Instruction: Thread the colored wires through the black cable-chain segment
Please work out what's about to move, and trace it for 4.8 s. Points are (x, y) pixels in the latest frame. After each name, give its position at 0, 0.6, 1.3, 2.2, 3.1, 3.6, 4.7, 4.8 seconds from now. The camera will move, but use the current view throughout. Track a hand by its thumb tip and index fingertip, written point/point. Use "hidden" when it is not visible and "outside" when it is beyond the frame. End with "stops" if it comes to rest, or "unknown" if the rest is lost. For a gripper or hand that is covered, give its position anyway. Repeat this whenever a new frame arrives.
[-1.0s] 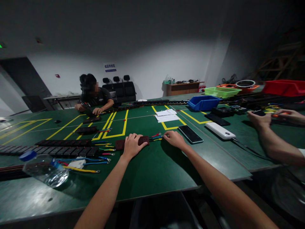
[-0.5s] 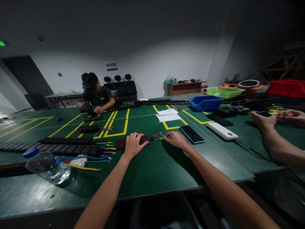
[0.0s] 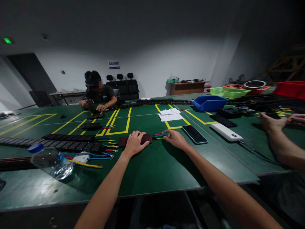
left hand: (149, 141)/(145, 134) (149, 143)/(147, 136) (153, 146)/(149, 139) (149, 141)/(147, 137) stops
right hand: (164, 137)/(165, 134) (164, 132)/(166, 134) (168, 134)/(168, 136) (168, 130)/(168, 137) (169, 130)/(169, 138) (168, 129)/(168, 135) (168, 130)/(168, 136) (169, 131)/(170, 139)

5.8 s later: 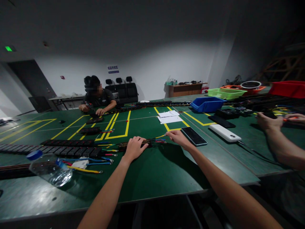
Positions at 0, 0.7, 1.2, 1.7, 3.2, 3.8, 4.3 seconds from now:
right hand: (165, 133)/(166, 138) (163, 141)/(167, 146) (164, 139)/(168, 145) (164, 136)/(167, 140) (164, 136)/(168, 140) (163, 139)/(168, 146) (162, 137)/(166, 142)

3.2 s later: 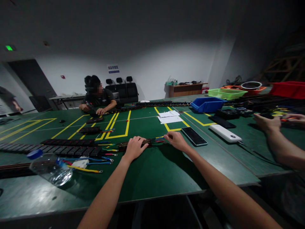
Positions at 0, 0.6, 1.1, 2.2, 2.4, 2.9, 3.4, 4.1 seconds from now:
right hand: (164, 136)/(168, 140) (163, 139)/(168, 146) (162, 137)/(166, 142) (167, 131)/(168, 138) (167, 130)/(166, 137) (168, 128)/(166, 135) (169, 132)/(169, 138) (166, 136)/(166, 141)

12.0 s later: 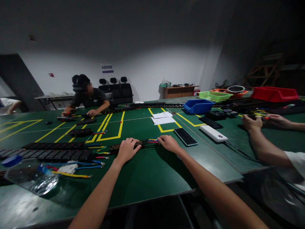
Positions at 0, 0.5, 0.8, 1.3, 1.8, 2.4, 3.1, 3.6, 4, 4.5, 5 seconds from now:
right hand: (158, 139)/(160, 144) (159, 132)/(157, 135) (158, 137)/(159, 141) (159, 133)/(159, 137) (158, 138)/(160, 144) (158, 135)/(156, 135) (158, 137)/(159, 141) (157, 137)/(158, 140) (157, 137)/(157, 140) (158, 133)/(155, 133) (158, 137)/(159, 140)

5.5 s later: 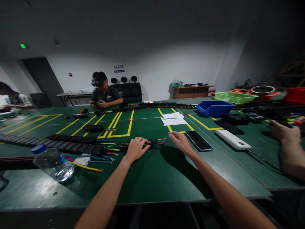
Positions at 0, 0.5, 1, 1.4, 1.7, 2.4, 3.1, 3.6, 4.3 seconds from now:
right hand: (169, 134)/(167, 136) (168, 137)/(170, 142) (170, 133)/(167, 136) (168, 136)/(169, 141) (168, 138)/(170, 145) (169, 136)/(170, 142) (167, 139)/(170, 147) (168, 134)/(165, 134) (169, 134)/(166, 134)

